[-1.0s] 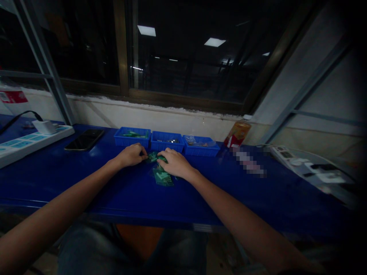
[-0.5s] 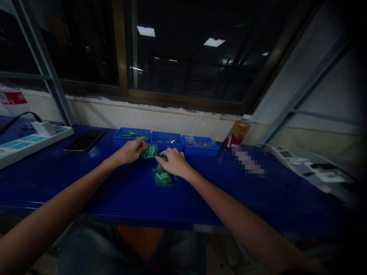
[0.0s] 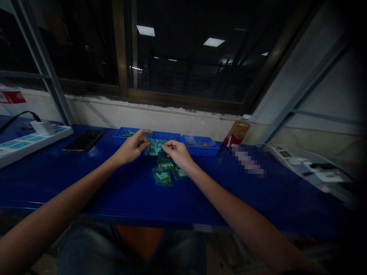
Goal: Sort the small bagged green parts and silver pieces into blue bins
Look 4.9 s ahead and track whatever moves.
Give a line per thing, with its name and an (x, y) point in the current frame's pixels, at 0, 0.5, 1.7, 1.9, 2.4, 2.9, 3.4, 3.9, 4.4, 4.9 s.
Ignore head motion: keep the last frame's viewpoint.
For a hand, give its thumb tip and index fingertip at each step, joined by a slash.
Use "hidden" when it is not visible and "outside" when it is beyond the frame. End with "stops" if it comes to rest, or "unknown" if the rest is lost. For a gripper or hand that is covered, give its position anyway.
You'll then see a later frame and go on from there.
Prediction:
small clear bag of green parts: (154, 148) (155, 149) (156, 148) (159, 149) (153, 145) (160, 146) (156, 145) (163, 147) (156, 145) (164, 145)
left hand: (150, 143)/(153, 134) (151, 145)/(153, 141) (152, 147)/(150, 146) (154, 156)/(155, 157) (149, 137)/(153, 151) (154, 147)/(155, 149) (151, 138)/(157, 150) (157, 151)/(162, 146) (153, 140)/(153, 151) (157, 150)/(158, 150)
right hand: (162, 146)/(164, 148) (162, 146)/(164, 150) (160, 149)/(159, 153) (160, 145)/(160, 153) (162, 149)/(156, 149) (162, 141)/(157, 151) (165, 149)/(156, 143) (167, 139)/(159, 146) (160, 150)/(151, 147) (167, 138)/(160, 147)

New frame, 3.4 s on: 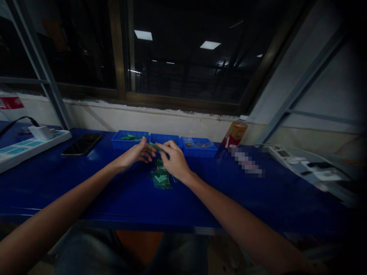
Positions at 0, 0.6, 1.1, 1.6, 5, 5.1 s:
small clear bag of green parts: (154, 147) (161, 150) (154, 147) (162, 148) (154, 146) (154, 146)
left hand: (149, 140)/(156, 152) (155, 154)/(160, 149) (151, 143)/(152, 154) (155, 153)/(156, 153) (151, 151)/(153, 144) (151, 151)/(152, 145)
right hand: (163, 152)/(154, 145) (165, 141)/(158, 148) (159, 153)/(149, 150) (165, 141)/(158, 150) unknown

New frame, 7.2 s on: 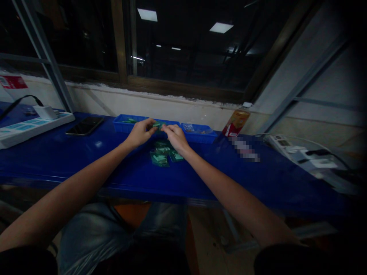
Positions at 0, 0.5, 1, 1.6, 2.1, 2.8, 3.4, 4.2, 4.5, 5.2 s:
small clear bag of green parts: (159, 126) (156, 127) (164, 129) (139, 106) (134, 122) hidden hidden hidden hidden hidden
small clear bag of green parts: hidden hidden hidden hidden hidden (161, 143) (162, 136) (162, 134) (163, 129) (161, 125)
left hand: (158, 129)/(158, 128) (156, 121)/(157, 130) (159, 134)/(163, 131) (135, 110)/(137, 106) (129, 117)/(128, 108) (157, 145)/(155, 142) (156, 137)/(159, 132) (160, 129)/(161, 126) (156, 122)/(156, 131) (158, 127)/(157, 124)
right hand: (165, 126)/(161, 131) (163, 129)/(158, 128) (169, 123)/(166, 129) (160, 132)/(156, 128) (159, 143)/(160, 135) (158, 146)/(164, 142) (159, 139)/(165, 141) (166, 129)/(168, 131) (168, 127)/(170, 129) (171, 121)/(166, 133)

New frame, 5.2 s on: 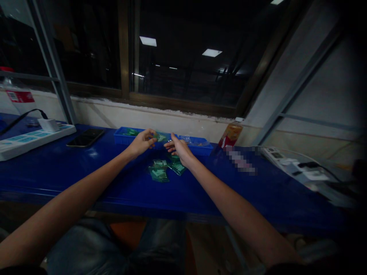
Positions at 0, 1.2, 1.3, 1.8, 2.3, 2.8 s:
right hand: (170, 134)/(165, 145) (163, 141)/(161, 143) (164, 137)/(162, 144) (165, 141)/(160, 142) (161, 144)/(165, 135) (166, 145)/(163, 146)

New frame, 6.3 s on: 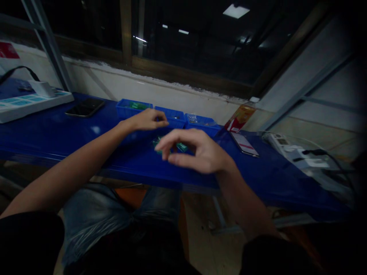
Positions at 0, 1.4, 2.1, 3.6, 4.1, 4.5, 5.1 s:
left hand: (165, 124)/(165, 124) (163, 121)/(161, 125) (163, 119)/(163, 121) (164, 120)/(166, 121) (164, 121)/(168, 122) (164, 121)/(168, 121) (165, 115)/(166, 118)
right hand: (169, 141)/(167, 147) (172, 123)/(175, 127) (172, 125)/(173, 124) (174, 127)/(176, 131) (174, 127)/(175, 126) (178, 123)/(177, 121) (181, 121)/(179, 121)

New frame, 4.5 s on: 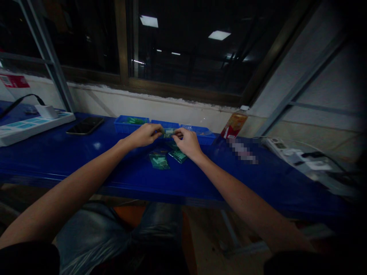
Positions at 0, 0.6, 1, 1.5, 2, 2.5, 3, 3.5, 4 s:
left hand: (160, 134)/(164, 134) (161, 128)/(162, 131) (162, 128)/(161, 123) (162, 128)/(161, 122) (164, 130)/(162, 126) (163, 131)/(162, 127) (162, 131)/(163, 128) (161, 131)/(163, 130) (162, 136)/(164, 134)

